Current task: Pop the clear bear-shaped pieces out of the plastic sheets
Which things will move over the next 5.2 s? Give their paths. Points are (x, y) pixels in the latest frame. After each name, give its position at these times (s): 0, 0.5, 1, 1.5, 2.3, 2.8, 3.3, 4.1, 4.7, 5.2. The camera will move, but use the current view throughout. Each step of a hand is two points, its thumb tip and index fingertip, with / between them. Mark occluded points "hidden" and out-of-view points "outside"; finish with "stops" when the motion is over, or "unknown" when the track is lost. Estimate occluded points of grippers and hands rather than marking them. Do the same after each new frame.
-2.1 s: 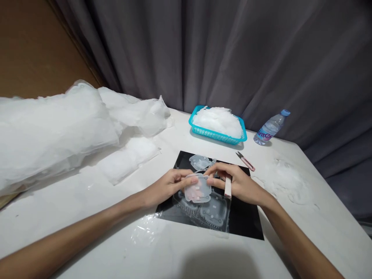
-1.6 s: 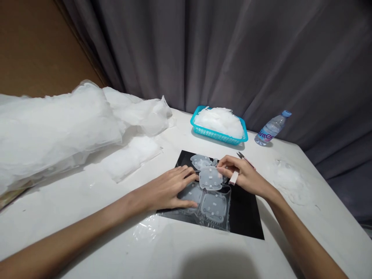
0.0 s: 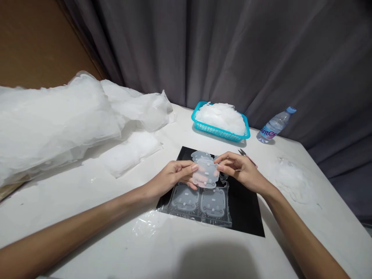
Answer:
flat white craft knife: hidden hidden hidden (257, 187) (245, 200) (241, 206) (242, 209) (262, 165) (245, 188) (223, 193)
partly emptied clear plastic sheet: (199, 202) (199, 202) (203, 198) (203, 177) (202, 176) (202, 176) (202, 176) (204, 177) (206, 179) (207, 177)
clear bear-shaped piece: (213, 202) (213, 202) (213, 202) (213, 181) (213, 179) (213, 179) (213, 179) (229, 153) (198, 191) (200, 196)
clear bear-shaped piece: (186, 198) (186, 198) (186, 182) (187, 172) stops
left hand: (203, 167)/(205, 176) (199, 166)/(208, 175) (204, 214)/(214, 186) (207, 200)/(215, 187) (208, 222)/(218, 195) (207, 224)/(219, 196) (206, 222)/(217, 196) (206, 214)/(214, 190) (206, 182)/(205, 181) (209, 184)/(205, 187)
right hand: (217, 167)/(216, 165) (221, 163)/(221, 164) (252, 100)/(246, 108) (232, 178)/(228, 183) (223, 196)/(220, 196) (221, 197)/(217, 198) (221, 199)/(216, 198) (244, 152)/(238, 153) (227, 170)/(215, 177) (208, 183)/(209, 188)

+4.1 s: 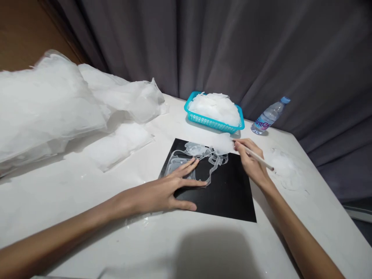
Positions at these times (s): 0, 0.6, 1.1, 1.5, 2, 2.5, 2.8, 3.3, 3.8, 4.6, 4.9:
flat white craft knife: (255, 156) (237, 178) (216, 184) (220, 168) (223, 188) (221, 190) (225, 196) (234, 184) (224, 188) (242, 100) (235, 161)
partly emptied clear plastic sheet: (196, 169) (199, 171) (200, 169) (206, 172) (207, 163) (212, 172) (211, 176) (212, 184) (212, 184) (212, 184) (202, 179)
clear bear-shaped piece: (222, 144) (190, 183) (192, 188) (192, 182) (195, 183) (195, 178) (193, 176) (194, 176) (197, 176) hidden hidden
clear bear-shaped piece: (180, 167) (180, 167) (180, 167) (180, 167) (180, 167) (180, 167) (180, 167) (180, 167) (180, 167) (180, 167) (191, 171)
left hand: (198, 205)/(207, 182) (199, 174)/(198, 173) (202, 176)/(198, 179) (198, 175)/(196, 179) (200, 169)/(202, 174) (201, 173)/(203, 175) (200, 169)/(202, 172) (201, 167)/(203, 173) (193, 154)/(205, 173) (188, 190)/(194, 180) (188, 185)/(199, 173)
right hand: (237, 143)/(231, 145) (220, 161)/(208, 169) (201, 175)/(202, 180) (217, 159)/(216, 161) (204, 176)/(204, 180) (212, 184)/(214, 182) (219, 186)/(223, 192) (218, 171)/(216, 174) (208, 175)/(209, 178) (240, 90)/(234, 102) (227, 145)/(209, 155)

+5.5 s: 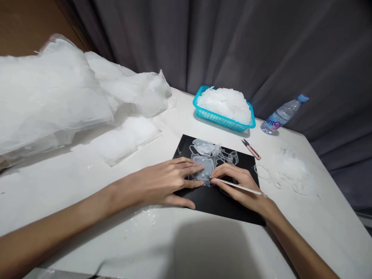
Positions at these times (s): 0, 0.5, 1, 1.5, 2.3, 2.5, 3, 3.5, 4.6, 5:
flat white craft knife: (238, 187) (236, 190) (230, 197) (236, 195) (237, 195) (233, 195) (229, 206) (222, 199) (237, 206) (242, 202)
partly emptied clear plastic sheet: (214, 164) (214, 164) (214, 164) (214, 164) (214, 164) (214, 164) (214, 164) (214, 164) (223, 161) (216, 168)
clear bear-shaped piece: (202, 168) (202, 168) (202, 168) (202, 168) (202, 168) (202, 168) (202, 168) (202, 168) (201, 168) (202, 181)
left hand: (194, 208)/(207, 184) (194, 213)/(207, 184) (192, 212)/(207, 184) (192, 212)/(209, 185) (191, 209)/(208, 186) (191, 208)/(207, 186) (191, 198)/(207, 189) (203, 177)/(189, 186) (206, 155)/(200, 175) (208, 173)/(206, 174)
right hand: (215, 181)/(213, 182) (212, 185)/(209, 186) (210, 187)/(206, 188) (213, 189)/(208, 189) (214, 187)/(211, 187) (212, 188)/(209, 187) (212, 190)/(206, 187) (206, 181)/(201, 170) (214, 185)/(204, 176) (229, 169)/(215, 167)

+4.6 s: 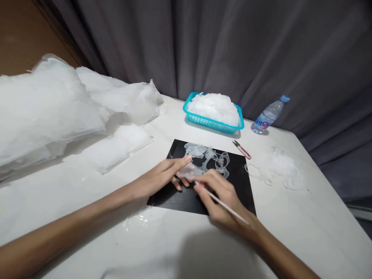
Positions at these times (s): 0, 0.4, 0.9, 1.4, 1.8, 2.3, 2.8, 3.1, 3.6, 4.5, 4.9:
flat white craft knife: (224, 205) (230, 201) (218, 183) (238, 166) (213, 173) (213, 160) (291, 160) (294, 160) (200, 204) (285, 162) (262, 162)
partly emptied clear plastic sheet: (210, 163) (206, 170) (202, 171) (221, 169) (213, 164) (214, 170) (273, 167) (273, 167) (273, 167) (273, 167) hidden
clear bear-shaped piece: (188, 170) (191, 184) (199, 189) (193, 171) (193, 167) (187, 161) (189, 161) (191, 165) (189, 161) stops
clear plastic offcut: (196, 150) (196, 150) (196, 150) (196, 150) (196, 150) (200, 144) hidden hidden hidden hidden hidden
left hand: (193, 159)/(191, 178) (198, 176)/(197, 177) (199, 191)/(202, 198) (193, 159)/(190, 166) (188, 153)/(196, 157) (180, 143)/(193, 150) (178, 142)/(194, 151) (183, 146)/(196, 156) (181, 144)/(195, 151) (179, 144)/(192, 150) (181, 147)/(194, 150)
right hand: (202, 187)/(193, 179) (216, 170)/(204, 170) (209, 166)/(210, 173) (229, 155)/(232, 151) (211, 164)/(209, 145) (212, 146)/(211, 150) (283, 154)/(288, 159) (287, 151)/(292, 154) (192, 189)/(189, 181) (291, 157)/(296, 153) (267, 152)/(264, 150)

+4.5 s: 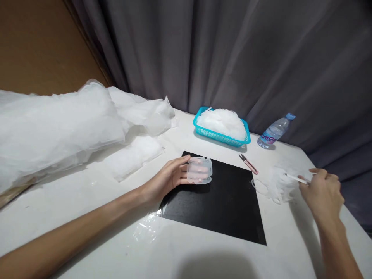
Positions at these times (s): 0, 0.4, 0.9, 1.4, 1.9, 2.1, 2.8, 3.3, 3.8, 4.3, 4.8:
flat white craft knife: (296, 178) (271, 177) (234, 189) (235, 187) (236, 189) (235, 189) (241, 147) (266, 148) (277, 145) (238, 166) (221, 163)
clear bear-shaped piece: (199, 170) (200, 171) (197, 156) hidden hidden hidden hidden hidden hidden hidden hidden
full clear sheet of bear shapes: (134, 157) (134, 157) (134, 157) (134, 157) (138, 155) (142, 156) (210, 163) (228, 162) (229, 134) (201, 199) (205, 203)
left hand: (192, 156)/(203, 162) (194, 159)/(205, 162) (202, 148)/(200, 150) (190, 129)/(186, 125) (150, 152)/(151, 150) (157, 147)/(151, 150) (204, 155)/(200, 151) (203, 155)/(202, 153) (196, 141)/(186, 146) (202, 177)/(200, 171) (197, 204)/(185, 202)
right hand: (301, 174)/(307, 170) (276, 167)/(272, 165) (238, 175)/(234, 175) (238, 174)/(234, 174) (237, 175)/(235, 175) (236, 176)/(234, 177) (225, 136)/(218, 142) (248, 133)/(248, 140) (258, 138)/(255, 142) (235, 171)/(240, 168) (228, 163)/(224, 164)

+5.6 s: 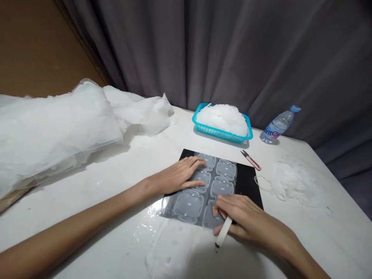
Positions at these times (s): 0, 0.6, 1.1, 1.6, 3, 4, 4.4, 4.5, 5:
flat white craft knife: (223, 232) (255, 197) (233, 181) (227, 186) (225, 196) (230, 192) (210, 164) (207, 167) (206, 163)
full clear sheet of bear shapes: (201, 205) (211, 206) (208, 204) stops
clear bear-shaped piece: (206, 162) (206, 167) (204, 166) (204, 166) (204, 166) (197, 171) (199, 172) (200, 175) (200, 179)
left hand: (204, 185)/(208, 168) (207, 185)/(207, 174) (205, 188)/(204, 175) (205, 189)/(203, 175) (206, 177)/(196, 167) (204, 159)/(204, 171) (204, 167)/(205, 165) (204, 169)/(206, 166) (202, 181)/(206, 184)
right hand: (219, 228)/(216, 220) (239, 183)/(224, 189) (211, 179)/(210, 179) (209, 182)/(208, 184) (210, 181)/(202, 172) (205, 182)/(197, 182) (203, 155)/(199, 157) (196, 160)/(197, 164) (207, 152)/(208, 156)

